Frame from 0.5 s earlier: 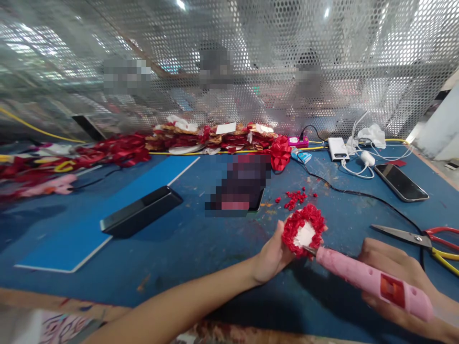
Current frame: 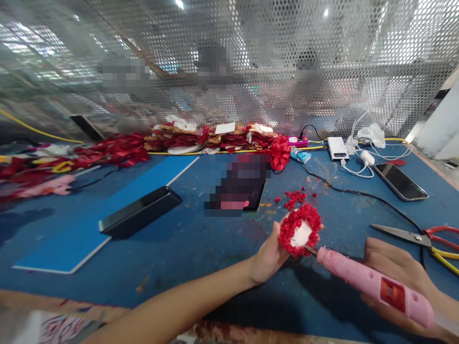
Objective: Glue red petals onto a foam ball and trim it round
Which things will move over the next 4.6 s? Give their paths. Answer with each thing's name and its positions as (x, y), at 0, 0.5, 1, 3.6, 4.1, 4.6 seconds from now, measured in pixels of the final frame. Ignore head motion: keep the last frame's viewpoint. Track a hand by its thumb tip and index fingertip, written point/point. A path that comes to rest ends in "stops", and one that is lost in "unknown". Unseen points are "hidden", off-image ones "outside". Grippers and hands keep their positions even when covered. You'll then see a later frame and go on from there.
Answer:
red petal flower with white foam center: (300, 231) (298, 231) (297, 230) (316, 218) stops
pink hot glue gun: hidden hidden (374, 273) (339, 205) stops

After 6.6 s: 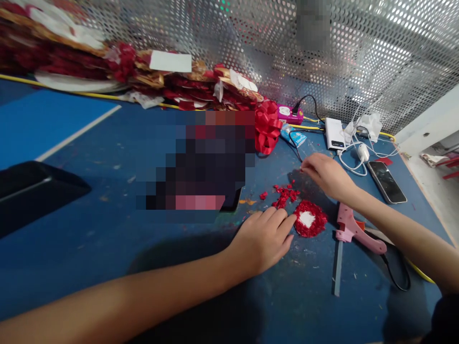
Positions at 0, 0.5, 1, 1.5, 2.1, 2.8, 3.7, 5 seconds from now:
right hand: (303, 170)/(301, 174) (303, 214)/(302, 218) (302, 207)/(300, 210) (294, 180)/(292, 182) (305, 219)/(307, 222) (308, 199)/(309, 201) (302, 197)/(296, 197) (307, 223)/(308, 226)

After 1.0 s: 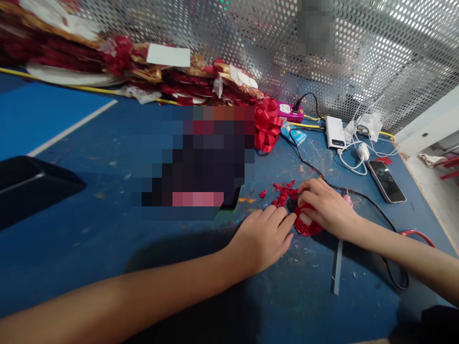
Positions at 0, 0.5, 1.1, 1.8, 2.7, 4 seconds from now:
right hand: (303, 205)/(300, 209) (294, 179)/(293, 180) (305, 217)/(307, 221) (309, 198)/(309, 200) (303, 196)/(297, 196) (307, 221)/(309, 225)

